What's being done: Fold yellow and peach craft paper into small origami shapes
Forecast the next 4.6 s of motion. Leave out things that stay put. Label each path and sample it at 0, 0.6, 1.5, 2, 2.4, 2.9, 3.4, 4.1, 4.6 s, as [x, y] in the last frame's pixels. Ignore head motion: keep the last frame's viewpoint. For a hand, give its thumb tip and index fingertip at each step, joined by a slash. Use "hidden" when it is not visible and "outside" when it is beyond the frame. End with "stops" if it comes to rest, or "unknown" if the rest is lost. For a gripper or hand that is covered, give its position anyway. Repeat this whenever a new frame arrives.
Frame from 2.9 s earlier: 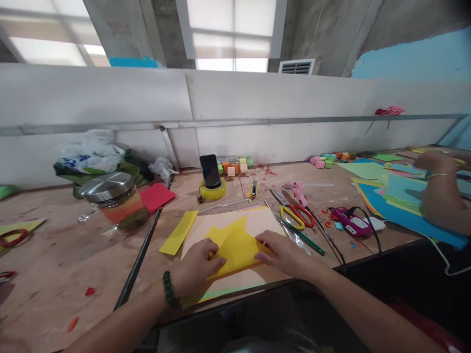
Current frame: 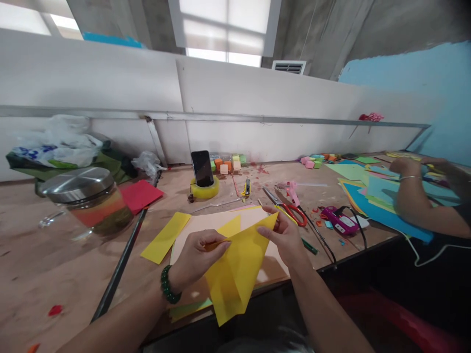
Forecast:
folded yellow paper sheet: [235, 265] [234, 266] [235, 267] [234, 270] [232, 270] [231, 272] [222, 272] [216, 271] [216, 271]
left hand: [231, 242]/[228, 252] [228, 242]/[225, 251] [227, 246]/[223, 256] [226, 245]/[222, 255] [227, 246]/[219, 255] [229, 246]/[220, 256] [223, 242]/[205, 253] [220, 245]/[205, 252] [217, 247]/[203, 253]
right hand: [257, 227]/[262, 208] [268, 219]/[271, 206] [279, 224]/[289, 205] [284, 220]/[286, 206] [271, 230]/[275, 210] [271, 230]/[276, 209] [262, 227]/[266, 211] [258, 228]/[257, 217] [256, 242]/[247, 242]

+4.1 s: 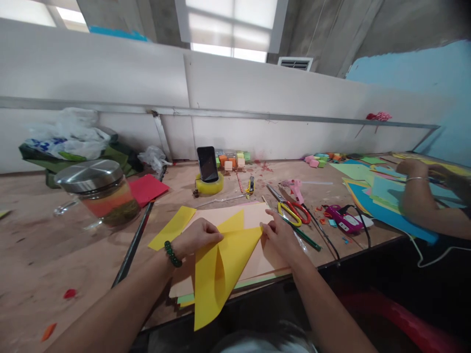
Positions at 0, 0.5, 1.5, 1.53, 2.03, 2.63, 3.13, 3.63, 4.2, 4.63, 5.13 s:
folded yellow paper sheet: [221, 263] [221, 263] [221, 263] [221, 263] [221, 263] [221, 263] [220, 265] [220, 266] [222, 267] [222, 267] [231, 260]
left hand: [226, 238]/[212, 245] [223, 240]/[210, 245] [218, 239]/[213, 250] [218, 239]/[214, 250] [218, 239]/[220, 239] [222, 246]/[237, 251] [220, 261]/[234, 260] [226, 259]/[234, 260] [220, 258]/[234, 260] [227, 259]/[234, 262] [226, 249]/[230, 255]
right hand: [263, 223]/[262, 213] [260, 237]/[251, 237] [261, 238]/[250, 238] [262, 240]/[249, 239] [263, 250]/[249, 245] [260, 253]/[247, 251] [247, 273]/[236, 273] [253, 268]/[239, 260] [254, 238]/[255, 240] [251, 236]/[259, 232] [257, 227]/[252, 216]

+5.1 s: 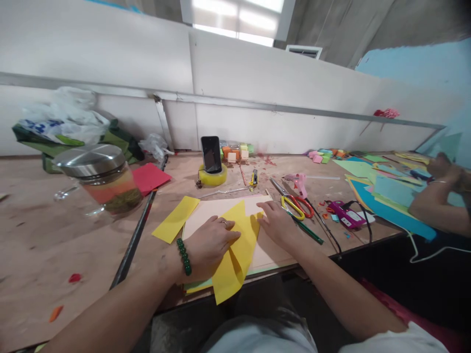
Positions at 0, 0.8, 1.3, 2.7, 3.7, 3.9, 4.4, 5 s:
folded yellow paper sheet: [234, 250] [235, 250] [236, 249] [226, 194] [246, 244] [244, 237] [244, 228] [242, 227]
left hand: [230, 239]/[234, 245] [235, 252]/[238, 245] [232, 244]/[235, 246] [212, 190]/[213, 186] [218, 266]/[231, 264] [223, 256]/[228, 264] [229, 240]/[215, 250] [226, 239]/[223, 218]
right hand: [260, 219]/[256, 208] [244, 277]/[245, 236] [248, 274]/[240, 276] [246, 203]/[240, 200] [274, 254]/[260, 250] [269, 256]/[264, 253] [264, 242]/[270, 249] [267, 238]/[277, 250]

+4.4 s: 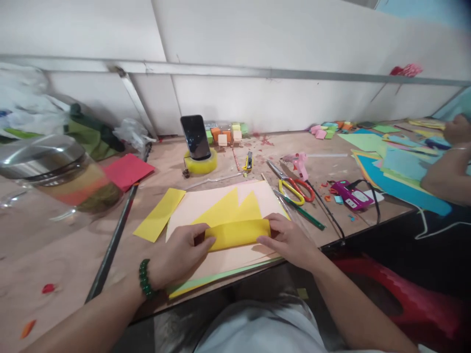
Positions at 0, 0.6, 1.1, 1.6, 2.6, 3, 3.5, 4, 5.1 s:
left hand: [215, 238]/[199, 250] [213, 236]/[211, 212] [214, 235]/[213, 213] [214, 235]/[214, 215] [218, 248]/[230, 243] [220, 250]/[230, 244] [203, 259]/[218, 253] [202, 276]/[212, 262] [227, 285]/[221, 251]
right hand: [257, 236]/[264, 241] [260, 230]/[271, 242] [260, 231]/[273, 241] [262, 234]/[273, 241] [260, 237]/[244, 228] [247, 255]/[237, 247] [271, 246]/[258, 247] [276, 243]/[269, 251] [259, 247]/[252, 249]

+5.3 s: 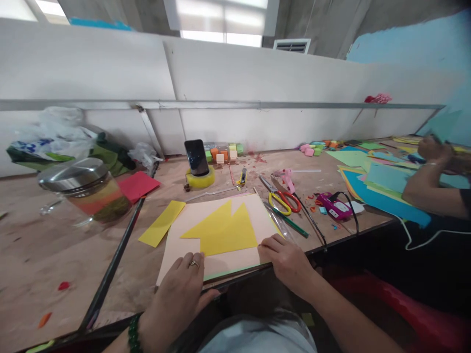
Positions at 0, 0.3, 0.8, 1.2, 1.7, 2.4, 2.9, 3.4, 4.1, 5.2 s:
green craft knife: [294, 227] [294, 227] [289, 218] [284, 233] [287, 261] [283, 262] [280, 265] [271, 266] [259, 270] [236, 276]
left hand: [209, 288]/[206, 259] [220, 269]/[213, 254] [232, 244]/[230, 230] [229, 237]/[227, 240] [230, 236]/[232, 237] [241, 253]/[250, 238] [241, 253]/[251, 238] unknown
right hand: [267, 250]/[258, 255] [283, 234]/[274, 231] [296, 225]/[297, 227] [295, 241]/[289, 238] [290, 261]/[287, 263] [287, 264]/[285, 267] [284, 267]/[282, 270] [277, 268]/[275, 274] [267, 272]/[266, 275] [247, 277]/[247, 282]

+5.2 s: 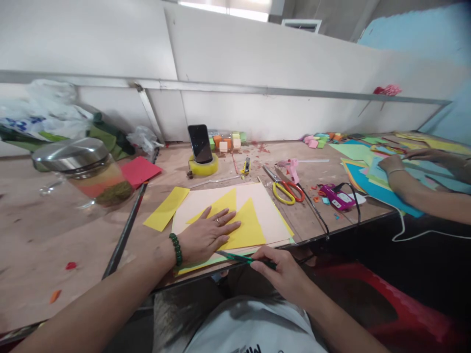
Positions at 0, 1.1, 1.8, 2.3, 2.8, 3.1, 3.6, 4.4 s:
folded yellow paper sheet: [235, 223] [234, 224] [229, 210] [227, 218] [227, 211] [225, 216] [228, 219] [232, 222]
green craft knife: [244, 259] [232, 275] [270, 207] [297, 222] stops
yellow paper strip: hidden hidden [234, 232] [183, 211] [179, 214] stops
left hand: [228, 236]/[241, 225] [228, 237]/[237, 217] [219, 232]/[211, 234] [186, 218]/[183, 204] [231, 273]/[223, 228] [231, 279]/[224, 228] [226, 273]/[217, 231] [228, 217]/[230, 209]
right hand: [253, 261]/[252, 265] [245, 269]/[243, 272] [279, 214]/[275, 213] [253, 223]/[244, 215] [226, 244]/[219, 231] [237, 219]/[232, 212] [246, 203]/[246, 203] [242, 210]/[243, 200]

